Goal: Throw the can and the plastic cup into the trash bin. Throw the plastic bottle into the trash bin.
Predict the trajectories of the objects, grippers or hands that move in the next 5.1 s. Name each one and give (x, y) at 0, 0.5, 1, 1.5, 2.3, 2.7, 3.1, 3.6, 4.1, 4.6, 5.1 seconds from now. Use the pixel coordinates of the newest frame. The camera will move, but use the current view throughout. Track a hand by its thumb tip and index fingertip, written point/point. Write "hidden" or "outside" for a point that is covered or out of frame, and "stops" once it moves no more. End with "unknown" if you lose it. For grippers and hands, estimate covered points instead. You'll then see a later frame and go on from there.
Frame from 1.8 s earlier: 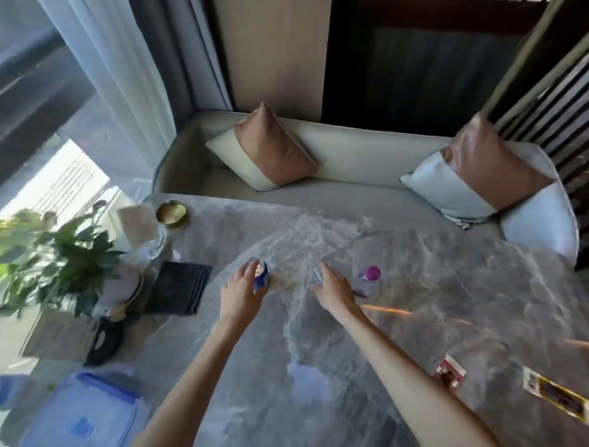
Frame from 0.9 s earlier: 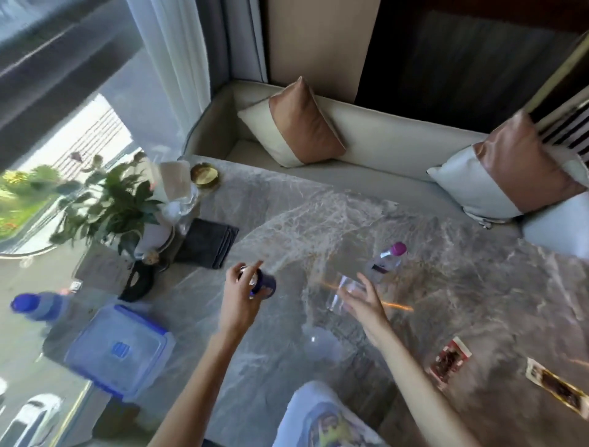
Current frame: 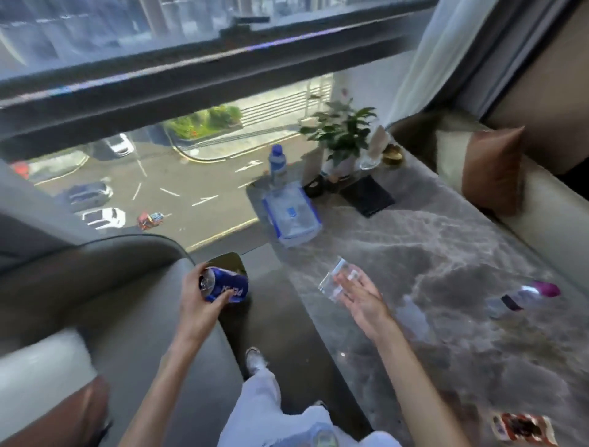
blue Pepsi can: (225, 285) (106, 246) (101, 225) (128, 220) (220, 277) (226, 282) (228, 287) (231, 293) stops
clear plastic cup: (337, 280) (222, 223) (214, 193) (199, 200) (234, 272) (237, 282) (234, 283) (211, 262) hidden hidden hidden
left hand: (229, 295)/(210, 266) (112, 251)/(82, 229) (104, 229)/(75, 211) (131, 223)/(107, 209) (223, 278)/(212, 271) (229, 284)/(222, 276) (227, 287)/(220, 277) (200, 273)/(201, 272) (191, 246)/(189, 244) (332, 220)/(332, 215) (420, 234)/(425, 230)
right hand: (339, 279)/(346, 268) (218, 220)/(231, 211) (209, 189)/(221, 181) (192, 196)/(204, 188) (228, 270)/(239, 263) (233, 283)/(242, 272) (234, 285)/(237, 271) (222, 267)/(224, 257) (210, 251)/(212, 243) (374, 247)/(382, 238) (463, 289)/(475, 286)

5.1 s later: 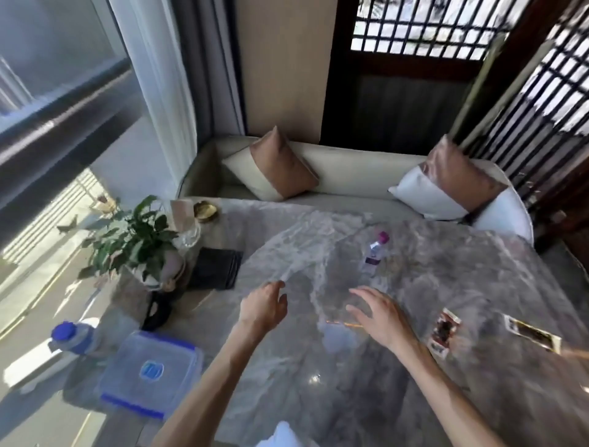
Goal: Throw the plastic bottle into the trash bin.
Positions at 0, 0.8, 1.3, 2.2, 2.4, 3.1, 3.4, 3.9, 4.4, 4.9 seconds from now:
clear bottle with purple cap: (375, 253) (375, 253) (375, 253) (364, 253) (335, 260) outside outside outside outside outside
left hand: (284, 293)/(284, 282) (298, 271)/(302, 263) (349, 251)/(348, 244) (343, 235)/(341, 234) (303, 253)/(304, 257) outside outside outside outside outside
right hand: (349, 307)/(351, 291) (372, 315)/(381, 301) (411, 296)/(416, 284) (380, 267)/(379, 252) (360, 259)/(356, 247) outside outside outside outside outside

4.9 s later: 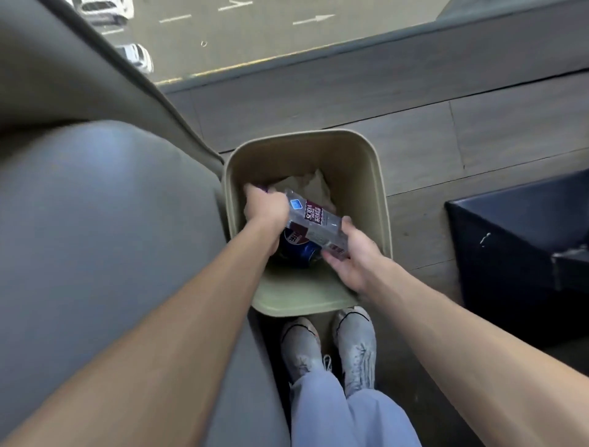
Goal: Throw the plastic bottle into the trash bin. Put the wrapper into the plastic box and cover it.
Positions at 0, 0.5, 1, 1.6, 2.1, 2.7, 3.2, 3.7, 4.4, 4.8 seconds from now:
left hand: (270, 193)/(263, 188) (299, 220)/(296, 195) unknown
right hand: (339, 219)/(331, 228) (331, 227)/(345, 197) unknown

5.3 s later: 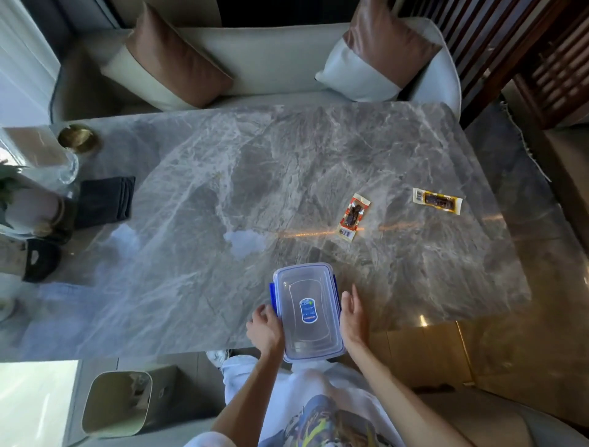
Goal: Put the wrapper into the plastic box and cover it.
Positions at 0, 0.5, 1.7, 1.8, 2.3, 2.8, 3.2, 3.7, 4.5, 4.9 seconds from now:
clear plastic box with blue clips: (307, 312) (301, 314) (297, 296) stops
clear lid with blue label: (307, 311) (333, 294) (361, 294) (361, 294) (358, 283) stops
red snack wrapper: (353, 217) (353, 217) (353, 217) (353, 217) (353, 217) (353, 217) (392, 199) (441, 206) (434, 212) (431, 210)
yellow snack wrapper: (437, 201) (437, 201) (437, 201) (437, 201) (437, 201) (437, 201) (437, 201) (437, 201) (430, 218) (432, 223)
left hand: (268, 311)/(267, 308) (295, 287)/(297, 295) (270, 315)/(257, 293) (271, 314)/(260, 295) (306, 237)/(302, 227) (348, 228)/(335, 230) (378, 202)/(369, 196) (421, 196)/(417, 196) (417, 210)/(419, 210) (413, 209)/(413, 207)
right hand: (343, 294)/(350, 286) (353, 303)/(364, 279) (364, 302)/(385, 279) (364, 303)/(386, 279) (389, 230)/(400, 214) (362, 199)/(359, 188) (411, 187)/(415, 179) (469, 206)/(467, 206) (454, 215)/(450, 209) (456, 211)/(450, 210)

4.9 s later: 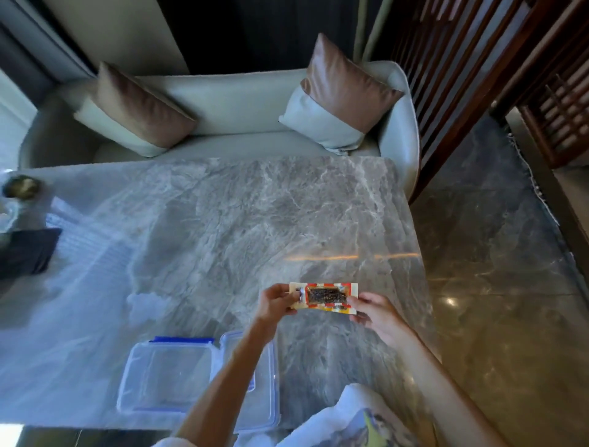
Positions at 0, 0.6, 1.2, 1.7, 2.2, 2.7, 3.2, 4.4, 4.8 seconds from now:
clear lid with blue label: (250, 382) (250, 382) (250, 382) (250, 382) (250, 382) (249, 378) (278, 366) (174, 370) (178, 374)
red snack wrapper: (324, 296) (175, 357) (185, 368) stops
left hand: (298, 296)/(298, 293) (132, 359)/(139, 362) (152, 378)/(158, 381) (145, 375)/(152, 377) (142, 365)/(151, 367) (231, 337)/(244, 319) (251, 329)/(250, 321) (115, 381)/(117, 379) (117, 386)/(121, 376)
right hand: (347, 302)/(344, 299) (195, 367)/(186, 363) (189, 377)/(197, 372) (186, 380)/(196, 375) (203, 374)/(208, 370) (246, 434)/(249, 434) (277, 422)/(280, 410) (198, 383)/(205, 363) (202, 387)/(216, 367)

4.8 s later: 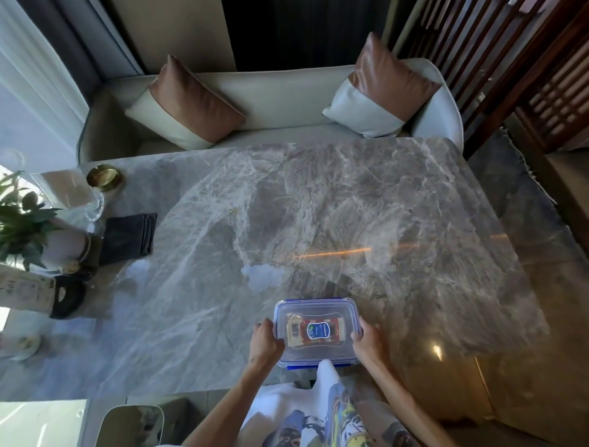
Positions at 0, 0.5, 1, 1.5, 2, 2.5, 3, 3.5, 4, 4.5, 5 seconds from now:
clear plastic box with blue clips: (318, 335) (318, 335) (318, 335) (318, 335) (318, 335) (318, 335) (318, 335) (308, 334) (164, 343) (65, 368) (65, 360)
clear lid with blue label: (318, 330) (316, 330) (316, 331) (318, 330) (320, 332) (317, 332) (317, 332) (308, 332) (157, 341) (55, 368) (54, 359)
red snack wrapper: (316, 331) (316, 331) (316, 331) (316, 331) (316, 331) (316, 331) (316, 331) (308, 331) (176, 338) (80, 364) (80, 356)
left hand: (276, 342)/(273, 334) (305, 309)/(302, 285) (312, 311)/(313, 298) (309, 328)/(311, 301) (310, 385)/(305, 322) (304, 373)/(304, 322) (310, 356)/(304, 319) (274, 348)/(270, 338) (105, 367)/(123, 355) (2, 398)/(14, 387) (11, 379)/(3, 362)
right hand: (356, 333)/(357, 317) (327, 333)/(320, 297) (328, 340)/(319, 299) (343, 336)/(372, 314) (343, 353)/(341, 359) (333, 376)/(337, 324) (335, 357)/(339, 319) (340, 340)/(343, 324) (191, 345)/(210, 325) (90, 369)/(117, 346) (83, 362)/(112, 343)

